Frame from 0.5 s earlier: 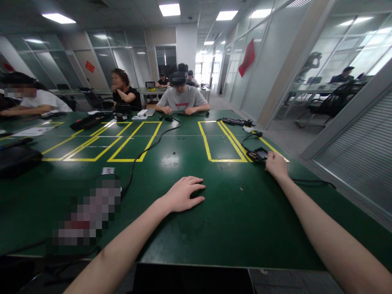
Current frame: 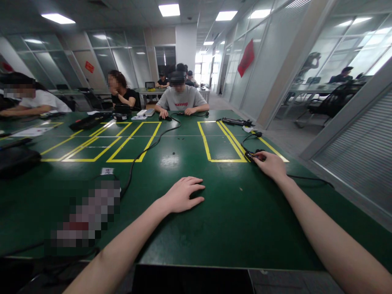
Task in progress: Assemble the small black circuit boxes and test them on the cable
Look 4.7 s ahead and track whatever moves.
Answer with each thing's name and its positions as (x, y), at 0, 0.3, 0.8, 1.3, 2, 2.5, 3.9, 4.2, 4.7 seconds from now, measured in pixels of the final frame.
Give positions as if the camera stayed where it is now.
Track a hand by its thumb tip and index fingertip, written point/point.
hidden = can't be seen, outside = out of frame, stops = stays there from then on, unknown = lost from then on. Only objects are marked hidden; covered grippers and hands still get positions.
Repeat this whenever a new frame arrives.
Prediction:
circuit board with black power cable and plug: (254, 156) (251, 155) (258, 153) (258, 159) (202, 191) (201, 188) (202, 188) (201, 183) (200, 185)
black plastic box base: (251, 158) (251, 158) (251, 158) (247, 160) (206, 206) (206, 206) (206, 206) (201, 187) (201, 188)
left hand: (204, 200)/(206, 189) (203, 200)/(206, 190) (204, 200)/(207, 190) (204, 200)/(206, 189) (203, 204)/(204, 187) (204, 201)/(205, 176) (193, 186)/(195, 188) (191, 181)/(193, 182) (191, 181)/(192, 183)
right hand: (251, 158)/(253, 157) (249, 158)/(251, 155) (253, 155)/(256, 150) (248, 159)/(252, 158) (204, 195)/(201, 191) (201, 190)/(200, 186) (213, 187)/(210, 188) (211, 183)/(207, 182) (211, 185)/(208, 184)

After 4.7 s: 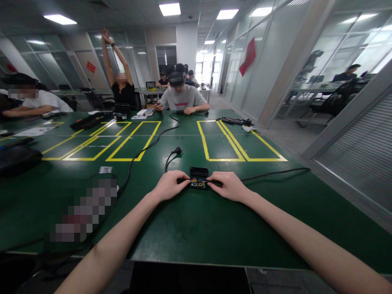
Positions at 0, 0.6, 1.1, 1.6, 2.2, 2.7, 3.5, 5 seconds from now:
black plastic box lid: (199, 172) (199, 172) (199, 172) (198, 178) (199, 176) (201, 178) (201, 181) (203, 182)
left hand: (189, 180)/(190, 182) (186, 183)/(192, 183) (190, 183)/(193, 174) (197, 190)/(196, 167) (196, 189)/(197, 167) (198, 191)/(200, 173) (199, 190)/(200, 178) (201, 190)/(202, 182)
right hand: (208, 184)/(206, 183) (208, 186)/(207, 183) (207, 176)/(207, 177) (205, 180)/(201, 172) (205, 176)/(201, 167) (201, 186)/(205, 179) (200, 187)/(206, 183) (203, 190)/(202, 186)

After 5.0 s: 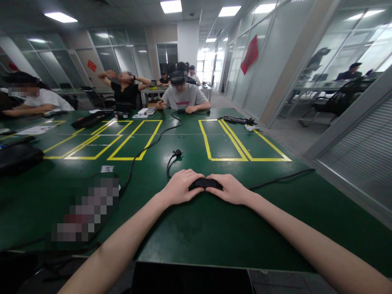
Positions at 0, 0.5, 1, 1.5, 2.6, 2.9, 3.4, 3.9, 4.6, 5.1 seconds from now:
circuit board with black power cable and plug: (205, 185) (207, 187) (261, 141) (257, 154) (256, 156) (255, 155) (261, 153) (242, 167) (204, 193) (202, 186)
black plastic box lid: (205, 182) (207, 185) (261, 139) (257, 152) (269, 153) hidden hidden hidden hidden (202, 174)
black plastic box base: (205, 188) (206, 190) (261, 143) (256, 156) (253, 157) (253, 157) (253, 157) (239, 172) (206, 207) (206, 207)
right hand: (205, 190)/(204, 185) (213, 187)/(216, 185) (262, 140)/(267, 148) (253, 156)/(258, 153) (260, 153)/(266, 150) (254, 157)/(255, 156) (257, 156)/(258, 150) unknown

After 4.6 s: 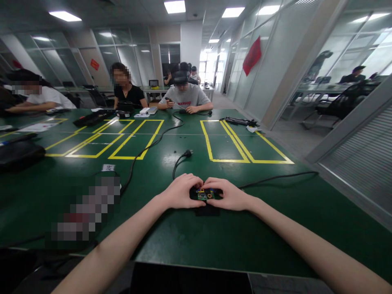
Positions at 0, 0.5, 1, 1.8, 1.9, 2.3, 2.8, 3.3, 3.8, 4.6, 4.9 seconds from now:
circuit board with black power cable and plug: (205, 194) (203, 187) (203, 186) (204, 188) (204, 188) (202, 188) (202, 187) (202, 187) (202, 187) (204, 190) (205, 190)
black plastic box lid: hidden (203, 175) (203, 175) (203, 175) (203, 175) (203, 175) (203, 175) (203, 176) (201, 178) (204, 187) (205, 186)
black plastic box base: (207, 211) (207, 211) (207, 211) (204, 192) (204, 192) (202, 191) (202, 191) (203, 192) stops
left hand: (205, 206)/(202, 190) (205, 198)/(207, 178) (196, 185)/(197, 186) (195, 187)/(195, 188) (194, 185)/(195, 187) (193, 186)/(194, 187) (194, 186)/(192, 190) (201, 196)/(199, 169) (197, 195)/(197, 172) (199, 195)/(195, 188) (199, 196)/(203, 185)
right hand: (206, 202)/(198, 195) (204, 192)/(201, 182) (206, 190)/(202, 183) (214, 188)/(213, 188) (213, 190)/(214, 188) (212, 193)/(214, 192) (209, 194)/(213, 193) (208, 178)/(207, 174) (208, 179)/(208, 176) (209, 197)/(204, 185) (210, 194)/(204, 184)

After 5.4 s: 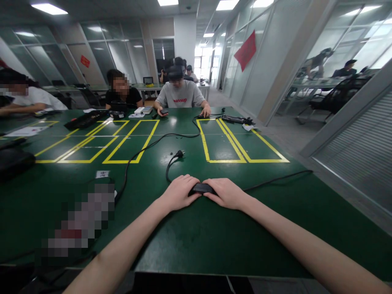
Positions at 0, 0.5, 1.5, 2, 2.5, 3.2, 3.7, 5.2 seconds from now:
circuit board with black power cable and plug: (202, 190) (204, 194) (250, 143) (246, 156) (252, 155) stops
black plastic box lid: (202, 188) (205, 191) (250, 141) (246, 154) (252, 153) (256, 151) (262, 155) hidden
black plastic box base: (202, 193) (204, 198) (249, 144) (246, 159) (252, 157) (248, 158) stops
right hand: (203, 194)/(201, 189) (204, 199)/(203, 191) (251, 142)/(257, 149) (244, 159)/(246, 156) (249, 158)/(254, 155) (254, 153)/(256, 153) (255, 154)/(258, 152) (247, 160)/(252, 155)

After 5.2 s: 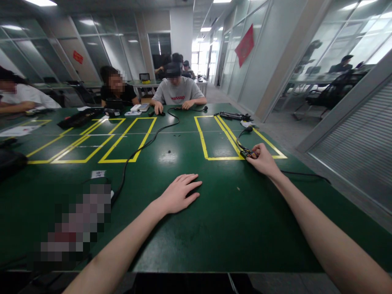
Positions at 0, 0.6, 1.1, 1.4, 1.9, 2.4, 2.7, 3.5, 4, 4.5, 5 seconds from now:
circuit board with black power cable and plug: (250, 154) (253, 154) (218, 174) (204, 199) (204, 192) (199, 188) (201, 189) (198, 177) (198, 188) (199, 186) (201, 185)
black plastic box lid: hidden hidden (212, 164) (208, 168) (198, 175) stops
black plastic box base: (245, 155) (245, 156) (207, 180) (201, 198) (201, 198) (201, 198) (201, 198) (201, 198) (201, 198) (200, 191) (201, 190)
left hand: (199, 195)/(204, 185) (199, 194)/(203, 184) (199, 192)/(202, 182) (205, 210)/(201, 189) (201, 203)/(201, 180) (202, 195)/(198, 184) (192, 188)/(193, 184) (188, 175)/(189, 176) (196, 197)/(195, 185) (191, 192)/(194, 182) (190, 187)/(192, 185)
right hand: (245, 157)/(250, 151) (248, 156)/(253, 153) (213, 178)/(209, 172) (202, 207)/(192, 196) (209, 186)/(213, 192) (206, 184)/(202, 187) (207, 198)/(200, 183) (211, 178)/(207, 175) (211, 187)/(209, 189) (211, 184)/(207, 184) (213, 184)/(210, 183)

